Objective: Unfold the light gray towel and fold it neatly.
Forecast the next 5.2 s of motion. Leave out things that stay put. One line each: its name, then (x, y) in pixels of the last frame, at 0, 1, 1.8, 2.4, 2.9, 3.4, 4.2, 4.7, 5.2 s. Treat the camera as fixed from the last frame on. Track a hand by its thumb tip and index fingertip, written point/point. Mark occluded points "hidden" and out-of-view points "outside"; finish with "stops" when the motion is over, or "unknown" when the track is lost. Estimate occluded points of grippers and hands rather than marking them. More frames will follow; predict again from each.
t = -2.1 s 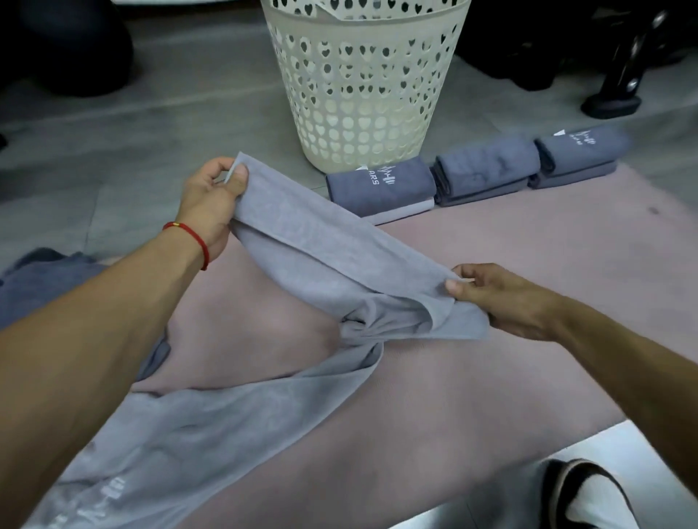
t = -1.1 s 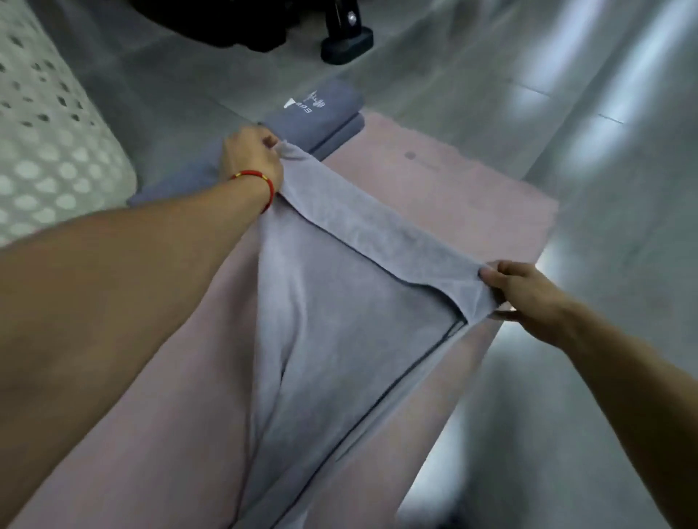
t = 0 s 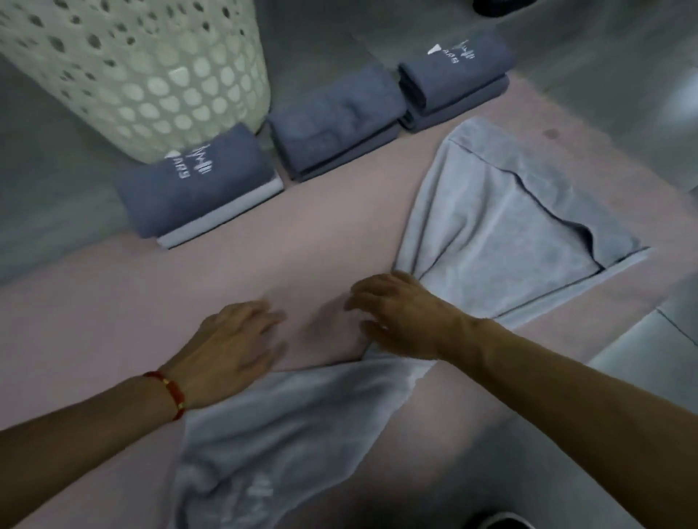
light gray towel: (447, 289) (383, 373) (383, 358) (367, 357) (284, 447) (325, 405) (290, 357) (265, 386) (260, 406)
left hand: (278, 349)/(285, 313) (166, 516)/(149, 512) (142, 464)/(157, 437) outside outside (72, 400)/(49, 385) (34, 343)/(9, 344) outside outside
right hand: (364, 324)/(347, 303) (273, 453)/(255, 432) (266, 416)/(272, 391) (242, 407)/(235, 393) outside (238, 439)/(203, 427) (209, 454)/(190, 412) outside outside

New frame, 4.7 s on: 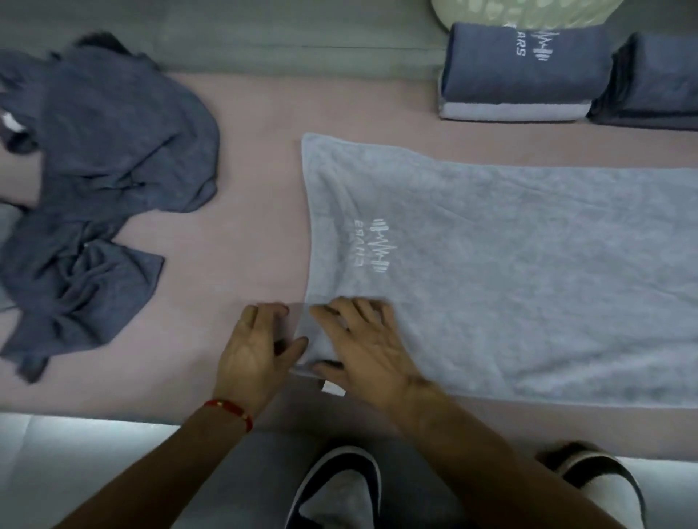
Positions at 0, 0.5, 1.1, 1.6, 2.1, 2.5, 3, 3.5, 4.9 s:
light gray towel: (556, 278) (559, 290) (549, 286) (556, 278) (555, 284) (542, 269) (586, 262) (579, 311) (546, 296)
left hand: (301, 347)/(286, 322) (263, 369)/(256, 376) (347, 208)/(334, 170) (488, 333)/(491, 323) (480, 412)/(494, 416) (614, 361)/(646, 330) outside outside outside
right hand: (316, 366)/(318, 314) (330, 355)/(326, 337) (400, 359)/(411, 304) (598, 386)/(612, 365) (610, 407)/(608, 401) outside outside outside outside

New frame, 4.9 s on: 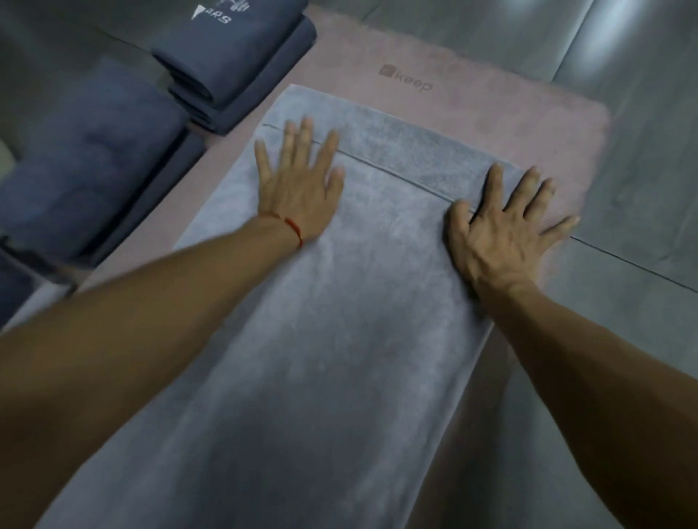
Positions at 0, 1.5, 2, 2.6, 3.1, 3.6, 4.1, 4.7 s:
light gray towel: (273, 404) (273, 404) (273, 404) (262, 398) (299, 380) (325, 327) (321, 313) (313, 310)
left hand: (334, 167)/(328, 133) outside outside outside outside (200, 159)/(194, 150) (265, 65)/(272, 71) (291, 96)/(298, 90)
right hand: (466, 204)/(501, 171) outside outside outside outside (537, 220)/(531, 223) (538, 184)/(526, 190) (539, 180)/(537, 171)

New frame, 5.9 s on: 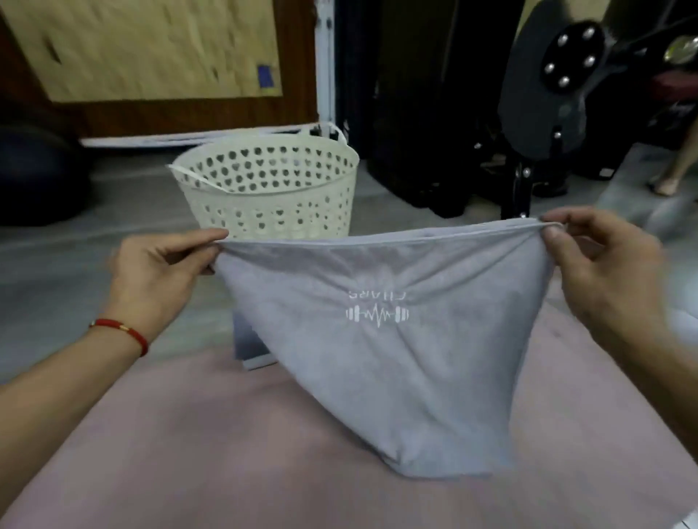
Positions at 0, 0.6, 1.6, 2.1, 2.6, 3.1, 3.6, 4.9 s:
light gray towel: (398, 338) (144, 299) (189, 425) (199, 403) (245, 483) outside outside outside
left hand: (217, 247)/(223, 227) outside outside (19, 376)/(30, 360) outside outside (139, 474)/(128, 498) (110, 428)/(117, 436)
right hand: (551, 228)/(544, 218) (337, 126)/(332, 118) (337, 238)/(337, 238) (342, 290)/(343, 290) (393, 489)/(393, 472) outside (346, 397)/(353, 382) (341, 355)/(342, 356)

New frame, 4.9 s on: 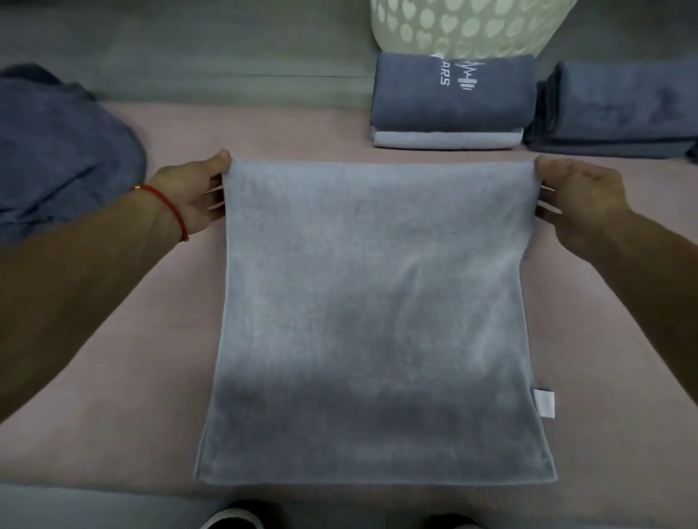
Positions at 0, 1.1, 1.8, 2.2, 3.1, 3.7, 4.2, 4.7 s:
light gray towel: (376, 322) (377, 314) (377, 314) (375, 301) (369, 306) (369, 306) (365, 314) (364, 291)
left hand: (233, 152)/(239, 166) (253, 168)/(250, 176) (262, 157)/(261, 170) (249, 162)/(249, 167) (304, 215)/(295, 179) (268, 427)/(286, 380) (270, 471)/(294, 430) (218, 361)/(214, 357)
right hand: (530, 162)/(528, 164) (496, 147)/(516, 164) (497, 150)/(498, 156) (500, 148)/(504, 162) (428, 212)/(444, 176) (472, 489)/(445, 425) (504, 460)/(479, 433) (525, 318)/(525, 324)

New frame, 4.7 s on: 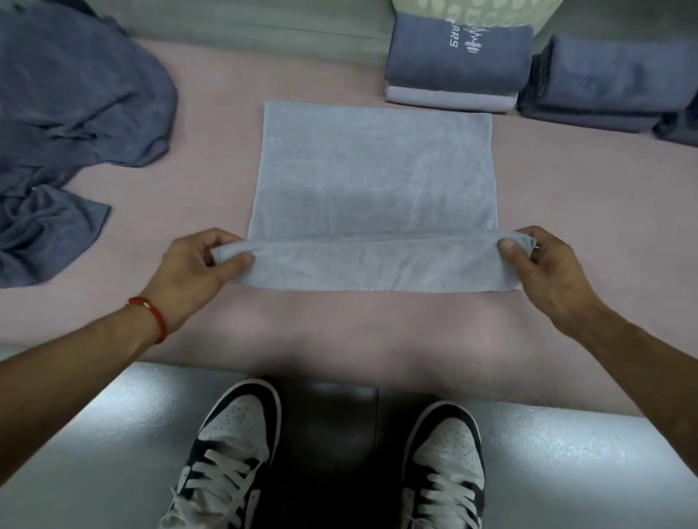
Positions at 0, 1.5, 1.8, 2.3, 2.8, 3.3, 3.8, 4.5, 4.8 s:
light gray towel: (374, 207) (378, 226) (376, 220) (376, 220) (376, 220) (380, 224) (369, 208) (300, 222) (309, 228)
left hand: (248, 257)/(245, 254) (262, 163)/(261, 161) (324, 212)/(326, 178) (332, 219)/(335, 181) (390, 266)/(402, 230) (395, 263)/(407, 228) (403, 210)/(406, 188) (255, 212)/(262, 200) (256, 220)/(253, 216)
right hand: (503, 238)/(502, 246) (485, 167)/(490, 181) (417, 213)/(419, 180) (447, 206)/(463, 177) (479, 225)/(494, 217) (485, 198)/(494, 214) (437, 181)/(446, 173) (317, 238)/(322, 226) (329, 212)/(331, 199)

